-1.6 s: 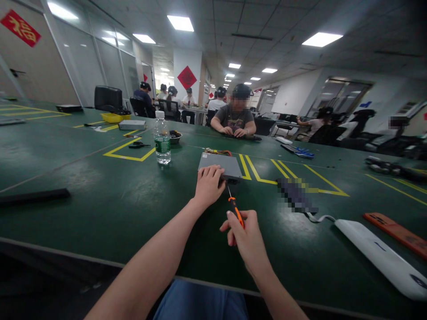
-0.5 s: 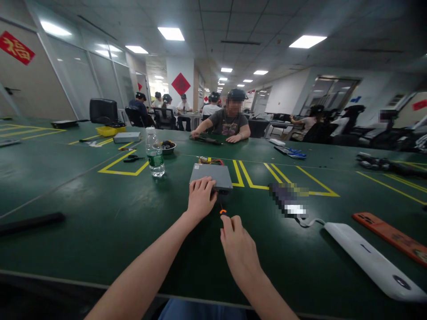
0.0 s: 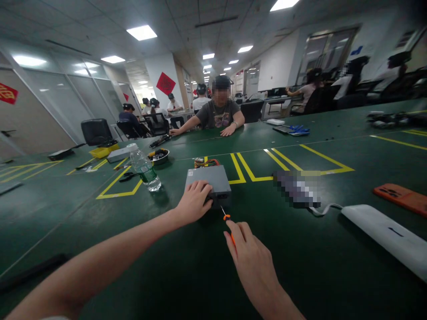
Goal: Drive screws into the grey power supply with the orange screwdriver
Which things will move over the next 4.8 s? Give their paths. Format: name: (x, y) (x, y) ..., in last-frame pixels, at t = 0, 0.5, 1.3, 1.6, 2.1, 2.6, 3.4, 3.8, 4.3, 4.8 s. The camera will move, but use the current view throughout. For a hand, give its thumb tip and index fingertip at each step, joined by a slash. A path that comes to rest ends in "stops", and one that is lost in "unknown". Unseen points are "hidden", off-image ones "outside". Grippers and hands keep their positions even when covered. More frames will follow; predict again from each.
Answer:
orange and black screwdriver: (228, 220) (224, 229) (221, 228) (224, 228) (231, 228) (238, 225) stops
right hand: (232, 236)/(226, 225) (225, 235)/(222, 233) (221, 223)/(217, 234) (224, 223)/(219, 230) (232, 226)/(229, 238) (238, 223)/(238, 234) unknown

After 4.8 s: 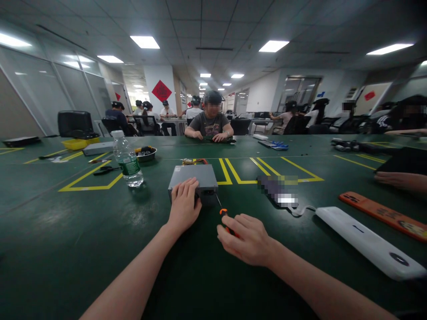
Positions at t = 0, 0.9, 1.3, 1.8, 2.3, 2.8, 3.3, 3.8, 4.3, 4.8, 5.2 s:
orange and black screwdriver: (224, 215) (223, 210) (221, 215) (221, 217) (216, 220) (220, 220) (224, 216) (221, 220) (222, 219) (213, 216) (212, 212)
right hand: (224, 241)/(219, 236) (229, 247)/(218, 230) (226, 243)/(214, 239) (224, 246)/(221, 241) (219, 248)/(209, 237) (224, 235)/(220, 235) (230, 227)/(226, 225) (226, 233)/(216, 230) (226, 231)/(218, 231) (219, 233)/(213, 235) (219, 230)/(213, 231)

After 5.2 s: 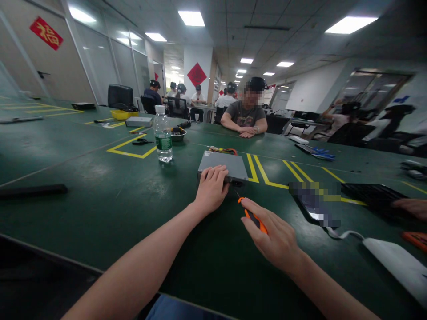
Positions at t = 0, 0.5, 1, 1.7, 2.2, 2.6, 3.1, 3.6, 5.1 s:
orange and black screwdriver: (243, 204) (243, 202) (233, 210) (233, 209) (233, 209) (232, 209) (232, 209) (233, 207) (237, 209)
right hand: (247, 223)/(241, 222) (247, 220)/(240, 220) (233, 235)/(231, 225) (233, 243)/(225, 228) (235, 246)/(226, 227) (228, 249)/(227, 231) (232, 246)/(229, 233) (234, 245)/(230, 233) (236, 238)/(233, 231)

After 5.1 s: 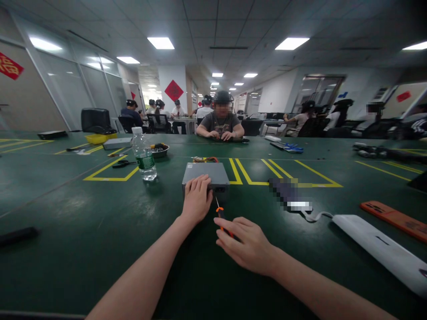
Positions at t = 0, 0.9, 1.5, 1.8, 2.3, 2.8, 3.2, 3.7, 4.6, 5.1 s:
orange and black screwdriver: (220, 213) (226, 211) (225, 210) (230, 206) (225, 208) (221, 206) (220, 207) (220, 212) (229, 205) (223, 213)
right hand: (223, 241)/(219, 235) (233, 229)/(226, 223) (235, 233)/(224, 228) (233, 225)/(231, 217) (229, 226)/(222, 225) (224, 229)/(221, 226) (221, 228)/(221, 224) (223, 234)/(214, 230) (233, 220)/(239, 217) (227, 227)/(221, 224)

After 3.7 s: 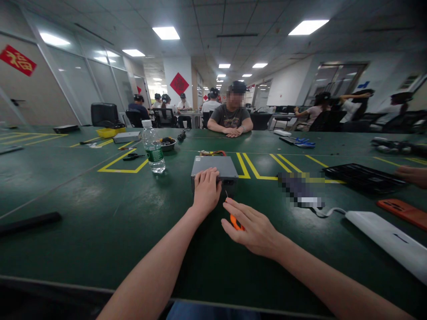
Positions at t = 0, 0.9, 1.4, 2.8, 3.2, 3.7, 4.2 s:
orange and black screwdriver: (230, 204) (239, 198) (232, 206) (240, 205) (245, 204) (242, 200) (243, 206)
right hand: (232, 225)/(225, 222) (243, 213)/(249, 210) (237, 219)/(230, 216) (243, 222)/(240, 215) (243, 222)/(244, 221) (243, 227)/(238, 211) (239, 224)/(239, 221)

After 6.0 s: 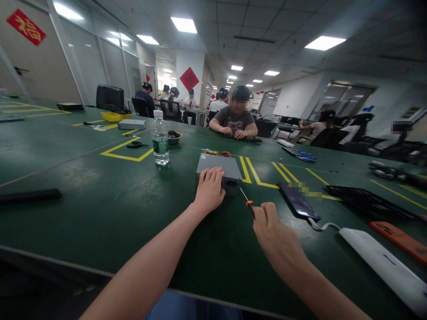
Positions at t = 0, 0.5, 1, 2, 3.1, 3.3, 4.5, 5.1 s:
orange and black screwdriver: (251, 206) (252, 207) (254, 204) (250, 206) (250, 209) (250, 211) (238, 207) (234, 209)
right hand: (260, 215)/(258, 215) (254, 213)/(258, 216) (256, 211)/(259, 212) (258, 217)/(255, 208) (251, 215)/(253, 214) (251, 210)/(252, 215) (234, 212)/(240, 210) (236, 208)/(230, 209)

